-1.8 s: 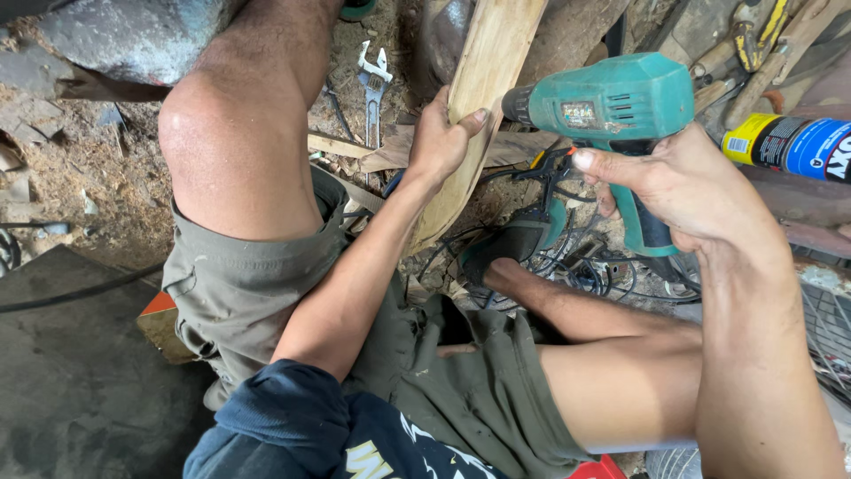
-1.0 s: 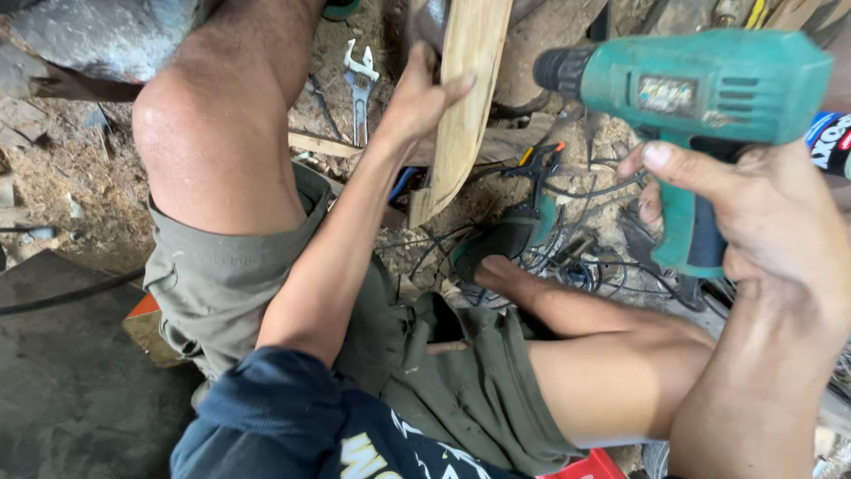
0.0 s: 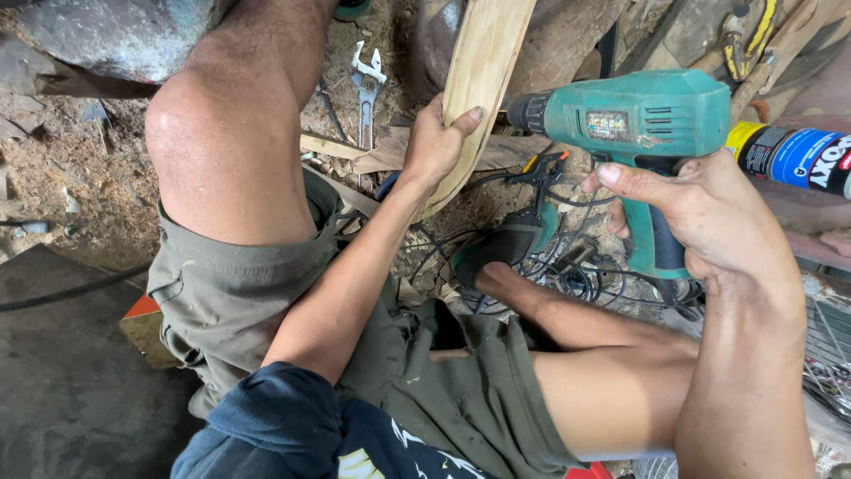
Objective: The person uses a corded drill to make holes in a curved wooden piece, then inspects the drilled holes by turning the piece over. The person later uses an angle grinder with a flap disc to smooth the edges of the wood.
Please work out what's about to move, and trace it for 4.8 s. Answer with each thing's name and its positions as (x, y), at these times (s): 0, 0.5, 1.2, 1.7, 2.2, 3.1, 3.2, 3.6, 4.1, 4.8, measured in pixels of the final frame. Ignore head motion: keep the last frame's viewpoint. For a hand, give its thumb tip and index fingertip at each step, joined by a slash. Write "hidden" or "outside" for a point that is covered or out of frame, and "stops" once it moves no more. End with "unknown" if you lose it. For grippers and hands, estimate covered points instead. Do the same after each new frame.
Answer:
teal corded drill: (636, 128) (635, 129) (632, 131) (633, 131) (632, 131) (621, 132) (618, 131) (617, 131) (610, 132) (597, 131)
right hand: (606, 172)/(603, 150) (600, 176)/(598, 149) (599, 176)/(595, 152) (601, 177)/(597, 158) (603, 178)/(596, 156) (586, 183)/(584, 161) (584, 182)/(582, 152) (582, 182)/(582, 154) (581, 184)/(583, 154) (571, 182)/(569, 154)

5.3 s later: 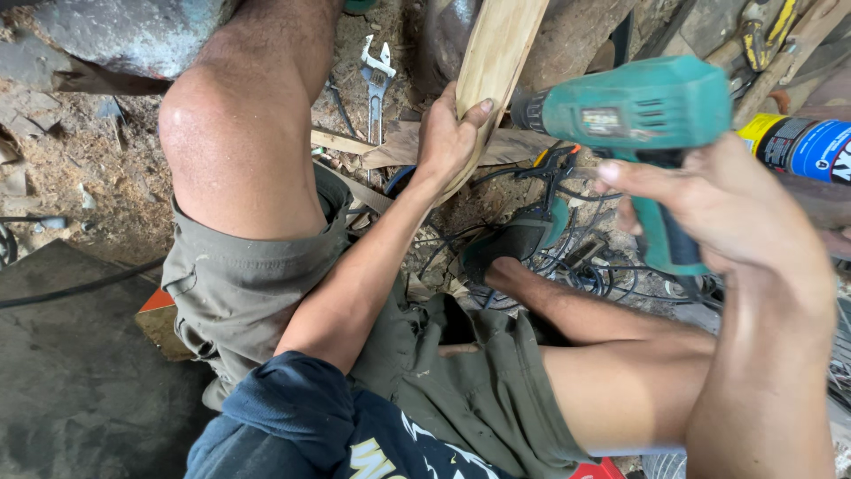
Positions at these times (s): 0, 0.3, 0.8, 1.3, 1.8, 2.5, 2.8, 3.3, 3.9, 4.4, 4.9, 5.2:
teal corded drill: (633, 120) (723, 115) (688, 137) (655, 137) (655, 128) (647, 126) (648, 125) (650, 124) (653, 123) (650, 125) (644, 124) (634, 123)
left hand: (487, 106)/(471, 83) (495, 65)/(446, 48) (488, 110)/(482, 95) (492, 93)/(481, 81) stops
right hand: (603, 174)/(608, 157) (676, 166)/(675, 134) (651, 187)/(646, 160) (624, 186)/(622, 159) (622, 176)/(619, 150) (618, 176)/(615, 153) (618, 175)/(613, 150) (618, 174)/(610, 150) (622, 173)/(616, 148) (622, 176)/(612, 149) (612, 175)/(609, 153) (603, 174)/(604, 156)

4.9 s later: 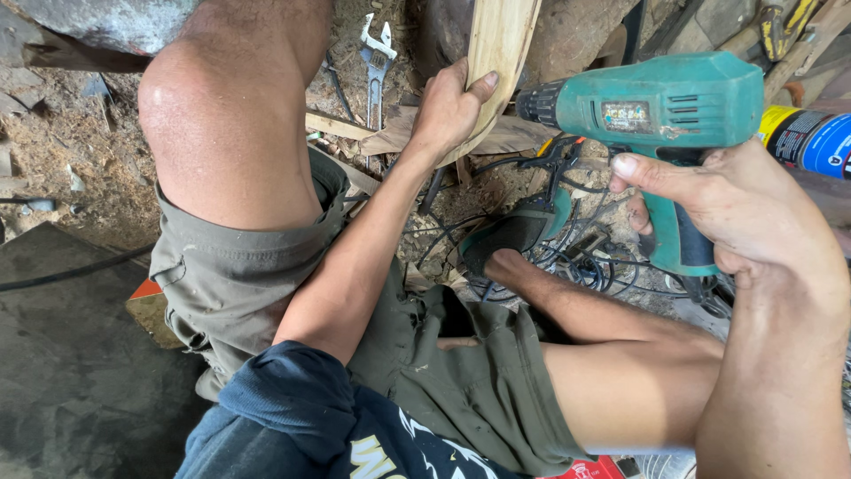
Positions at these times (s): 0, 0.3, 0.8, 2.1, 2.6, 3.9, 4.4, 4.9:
teal corded drill: (657, 116) (647, 115) (642, 115) (619, 114) (692, 122) (654, 121) (647, 120) (633, 124)
curved wooden piece: (504, 35) (504, 35) (503, 34) (505, 30) (516, 29) (525, 11) (523, 15) (522, 19)
right hand: (621, 168)/(618, 146) (611, 168)/(612, 148) (609, 172)/(612, 143) (594, 170)/(594, 140) (648, 174)/(639, 141) (616, 174)/(617, 142) (614, 173)/(614, 146) (601, 179)/(602, 155)

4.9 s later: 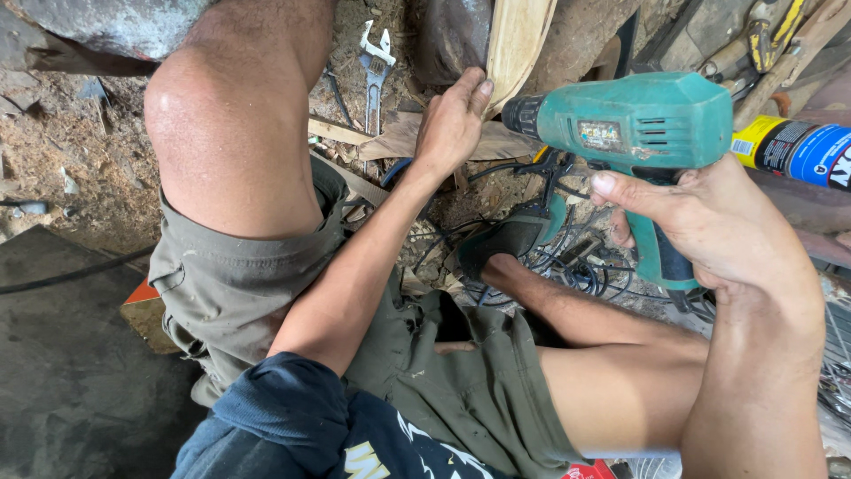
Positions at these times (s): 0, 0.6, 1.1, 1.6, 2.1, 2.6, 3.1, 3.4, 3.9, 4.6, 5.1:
teal corded drill: (630, 133) (628, 131) (619, 127) (605, 121) (741, 125) (784, 138) (658, 123) (652, 121) (649, 121) (631, 124) (638, 125)
curved wooden piece: (520, 29) (520, 30) (519, 31) (523, 24) (528, 9) outside outside outside (547, 3) stops
left hand: (487, 84)/(480, 71) (488, 84)/(478, 71) (487, 84)/(478, 72) (488, 85)/(488, 76) (502, 81)/(481, 41) (464, 85)/(466, 65) (482, 112)/(488, 126) (490, 112)/(474, 103) (489, 117)/(477, 106) (490, 109)/(469, 97) (486, 114)/(470, 102)
right hand: (599, 185)/(600, 162) (599, 186)/(603, 150) (590, 181)/(594, 145) (580, 176)/(584, 144) (685, 177)/(674, 135) (726, 182)/(738, 130) (624, 174)/(624, 139) (616, 173)/(621, 132) (617, 170)/(613, 147) (602, 172)/(604, 145) (609, 173)/(609, 156)

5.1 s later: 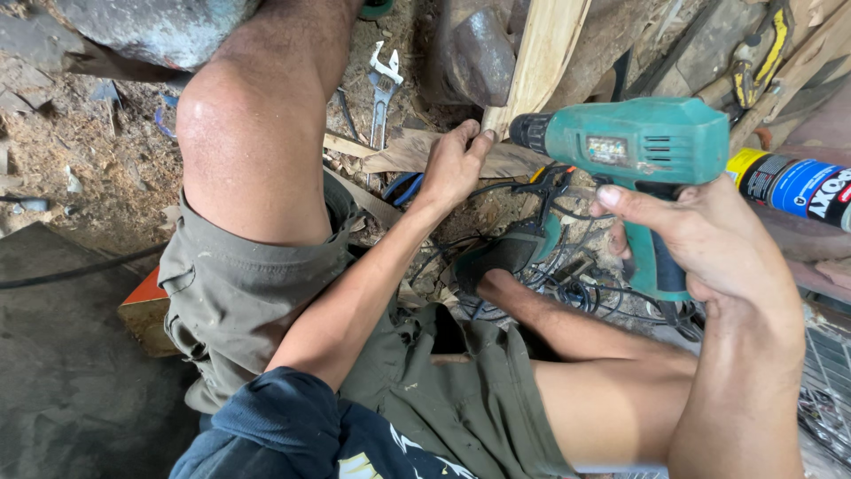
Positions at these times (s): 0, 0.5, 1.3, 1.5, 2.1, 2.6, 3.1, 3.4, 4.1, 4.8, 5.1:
teal corded drill: (633, 152) (643, 141) (631, 141) (629, 141) (624, 146) (620, 145) (613, 144) (605, 144) (597, 146) (639, 155) (650, 160)
curved wooden piece: (549, 40) (549, 43) (549, 42) (550, 43) (552, 40) (550, 44) (552, 45) (550, 46) (570, 43) (593, 33) (591, 26)
left hand: (488, 134)/(472, 122) (492, 135)/(477, 124) (491, 135)/(474, 122) (490, 135)/(476, 123) (488, 137)/(475, 125) (488, 141)/(478, 130) (489, 139)/(477, 126) (492, 138)/(477, 124) (487, 139)/(479, 130) (503, 134)/(508, 139) (496, 135)/(501, 128)
right hand: (606, 196)/(606, 179) (612, 187)/(610, 160) (600, 187)/(603, 165) (599, 187)/(598, 167) (590, 194)/(593, 158) (585, 193)/(589, 162) (579, 192)/(583, 155) (573, 190)/(579, 155) (571, 196)/(571, 169) (610, 203)/(611, 169) (617, 205)/(618, 159)

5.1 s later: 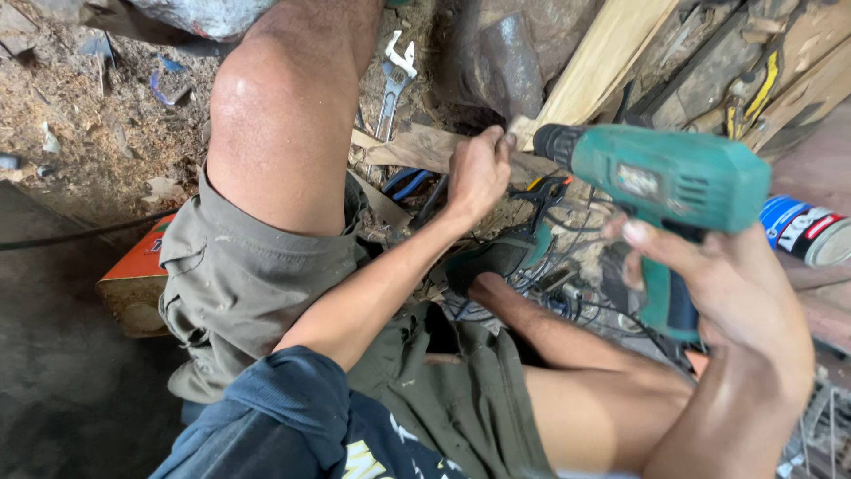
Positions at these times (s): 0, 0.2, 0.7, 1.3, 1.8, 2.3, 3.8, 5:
teal corded drill: (665, 186) (711, 191) (658, 198) (648, 193) (645, 195) (627, 203) (619, 186) (571, 248)
curved wooden piece: (608, 48) (596, 47) (581, 74) (582, 74) (584, 74) (585, 77) (596, 70) (578, 16)
left hand: (504, 142)/(508, 136) (503, 131)/(499, 140) (500, 150)/(503, 138) (500, 151)/(496, 129) (502, 150)/(499, 126) (496, 155)/(508, 145) (493, 148)/(503, 138) (510, 105)/(527, 63)
right hand: (629, 226)/(633, 181) (668, 231)/(672, 190) (628, 234)/(635, 204) (616, 233)/(618, 209) (613, 235)/(615, 211) (592, 239)/(606, 194) (590, 228)/(597, 200) (541, 275)/(583, 244)

